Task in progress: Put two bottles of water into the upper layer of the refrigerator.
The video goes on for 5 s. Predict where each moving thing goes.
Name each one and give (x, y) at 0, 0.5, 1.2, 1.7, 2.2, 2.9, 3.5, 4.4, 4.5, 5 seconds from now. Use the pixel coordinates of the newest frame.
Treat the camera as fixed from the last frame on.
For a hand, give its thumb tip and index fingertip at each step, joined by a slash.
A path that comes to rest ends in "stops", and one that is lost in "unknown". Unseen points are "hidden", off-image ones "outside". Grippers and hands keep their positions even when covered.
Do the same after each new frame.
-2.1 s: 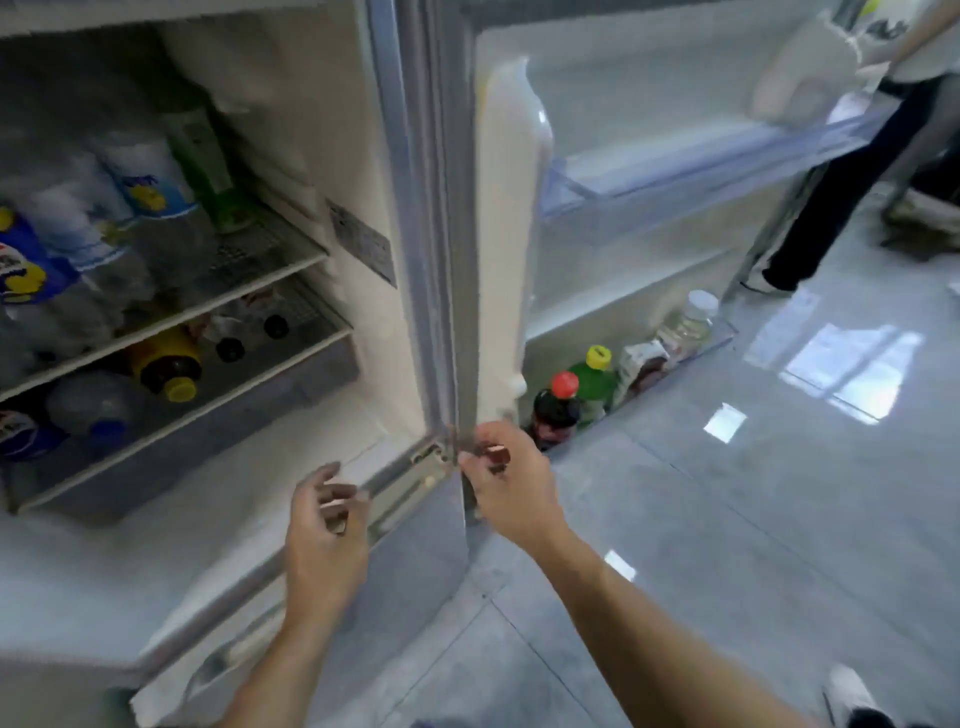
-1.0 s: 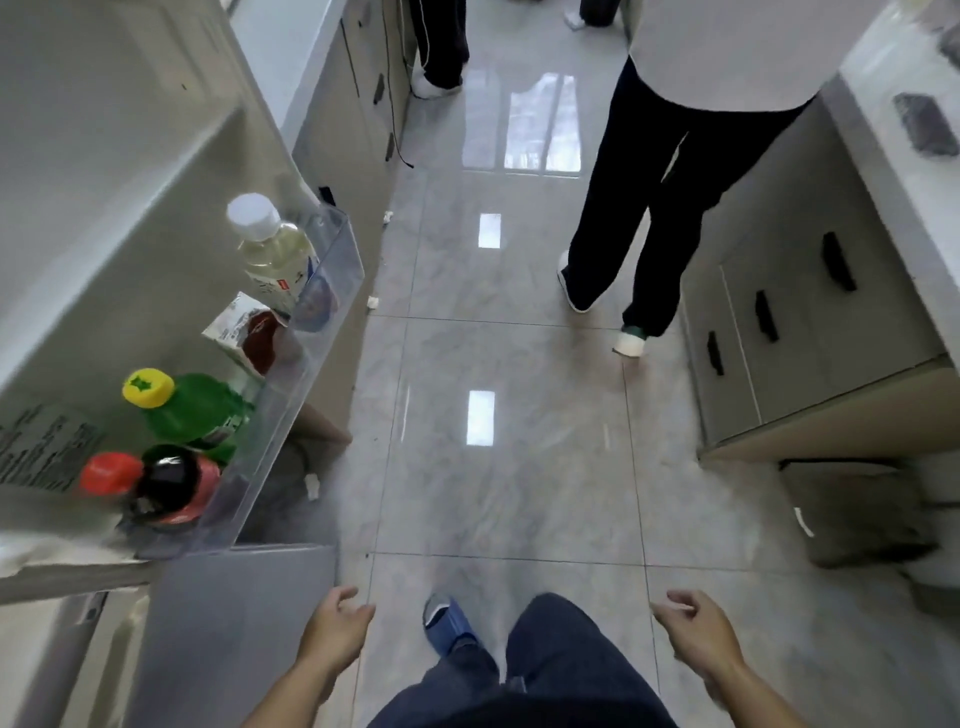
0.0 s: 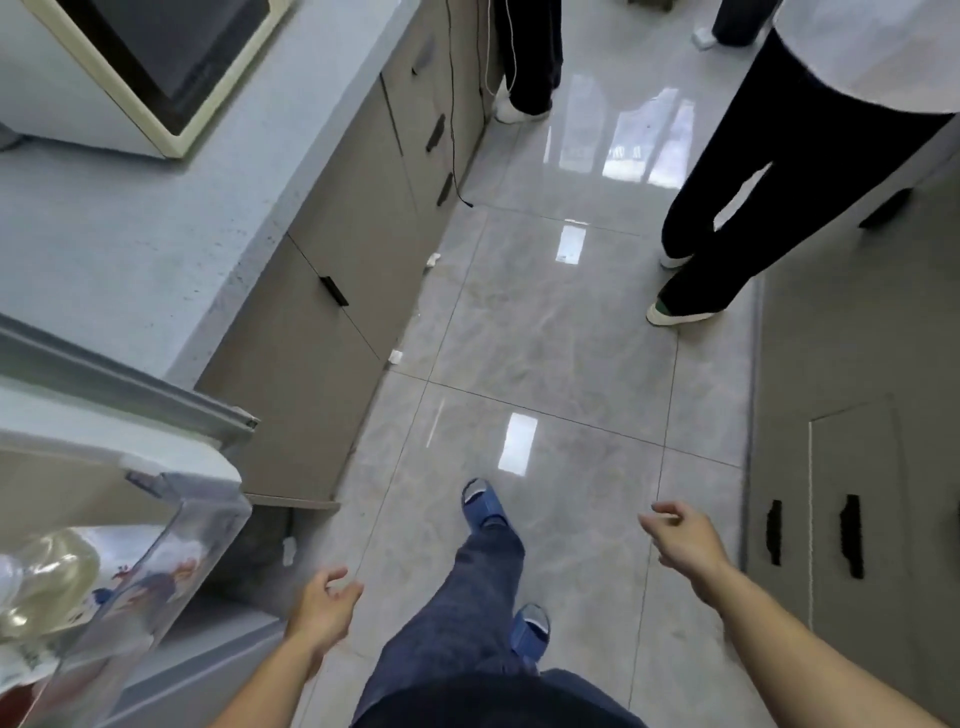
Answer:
clear water bottle with pale blue-white label: hidden hidden outside outside outside outside outside (43, 242) (53, 241) (72, 258)
clear water bottle with bright blue and yellow label: hidden outside outside outside outside outside outside (96, 179) (120, 179) (104, 188)
left hand: (356, 587)/(347, 576) (366, 442)/(360, 440) (352, 390)/(344, 401) (239, 333)/(225, 326) outside outside outside (48, 206)/outside (69, 208)/outside (99, 195)/(45, 238)
right hand: (641, 519)/(650, 514) (568, 346)/(576, 341) (451, 243)/(452, 239) (237, 218)/(227, 215) outside outside outside (57, 161)/(28, 119) (78, 158)/(50, 118) (95, 186)/(36, 117)

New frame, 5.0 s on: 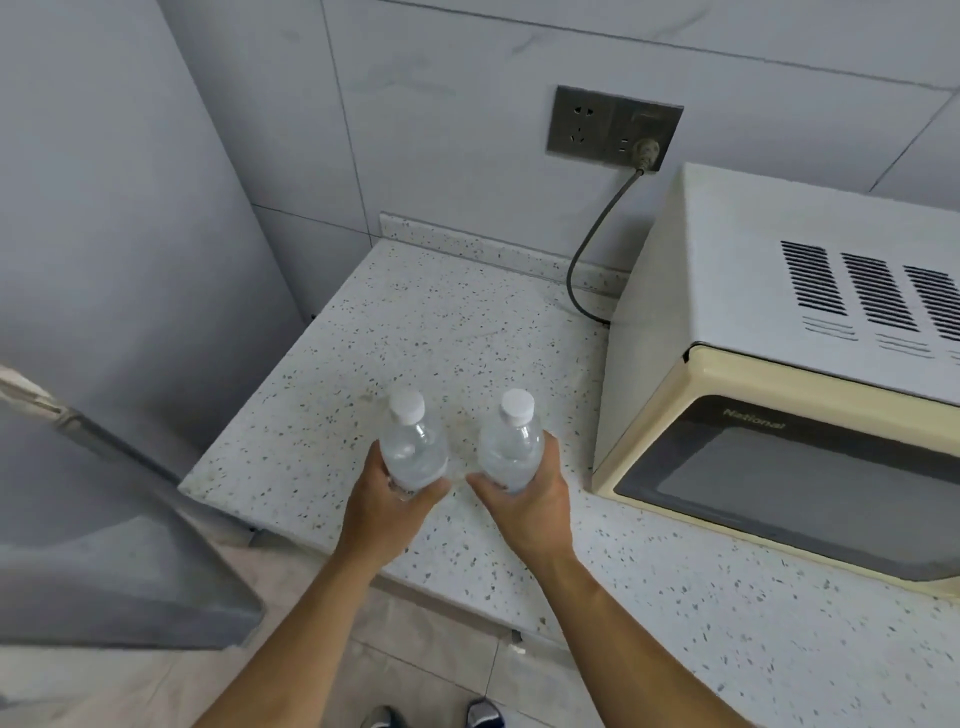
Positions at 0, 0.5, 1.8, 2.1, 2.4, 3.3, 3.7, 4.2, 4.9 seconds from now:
clear water bottle with pale blue-white label: (413, 447) (281, 634) outside outside outside outside outside outside outside
clear water bottle with bright blue and yellow label: (511, 446) (401, 533) outside outside outside outside outside outside outside
left hand: (453, 483)/(412, 435) (320, 651)/(274, 619) outside outside outside outside outside outside outside
right hand: (464, 477)/(519, 424) (369, 568)/(384, 510) outside outside outside outside outside outside outside

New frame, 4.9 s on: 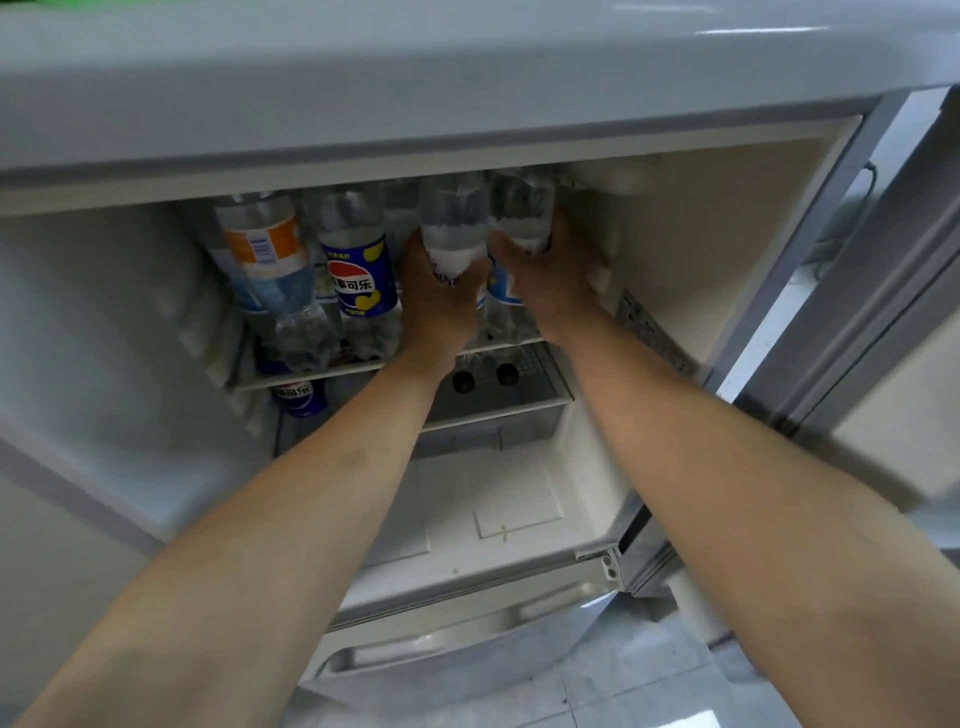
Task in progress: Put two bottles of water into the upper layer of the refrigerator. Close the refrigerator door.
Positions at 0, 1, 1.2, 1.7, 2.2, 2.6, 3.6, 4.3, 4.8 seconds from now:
left hand: (482, 266)/(445, 232) (477, 286)/(412, 252) (475, 288)/(412, 257) (447, 364)/(419, 331) (459, 548)/(439, 518) outside unknown
right hand: (493, 241)/(524, 207) (491, 278)/(523, 249) (503, 280)/(519, 254) (512, 325)/(510, 322) (545, 508)/(538, 503) (809, 711)/(808, 718) unknown

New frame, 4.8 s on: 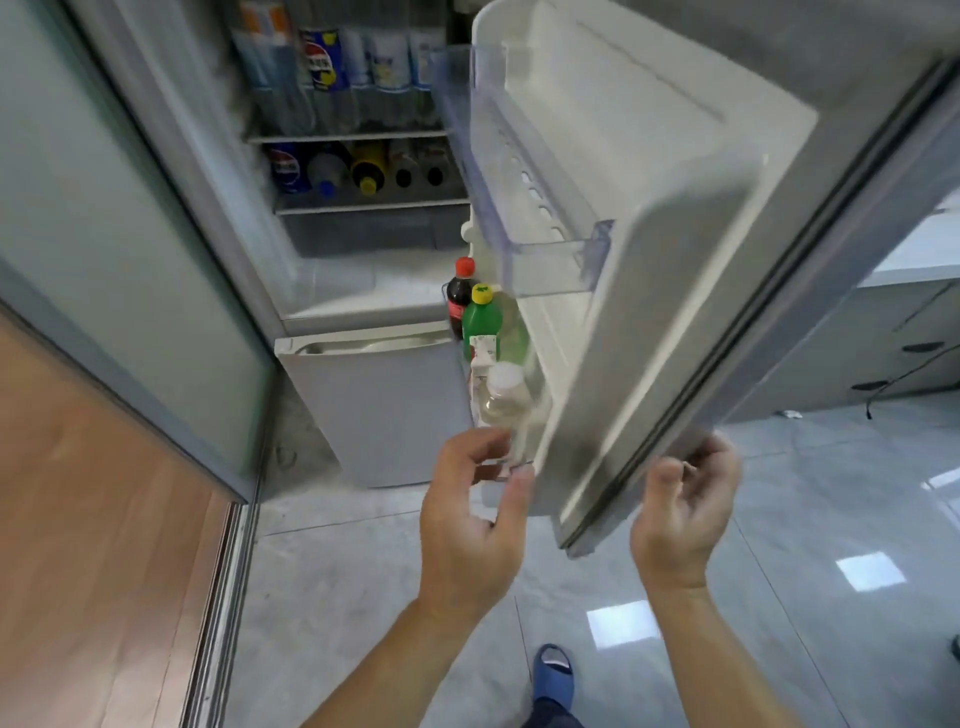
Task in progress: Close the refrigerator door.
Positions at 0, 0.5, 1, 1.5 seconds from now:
silver upper refrigerator door: hidden (377, 202) (369, 162) (383, 153)

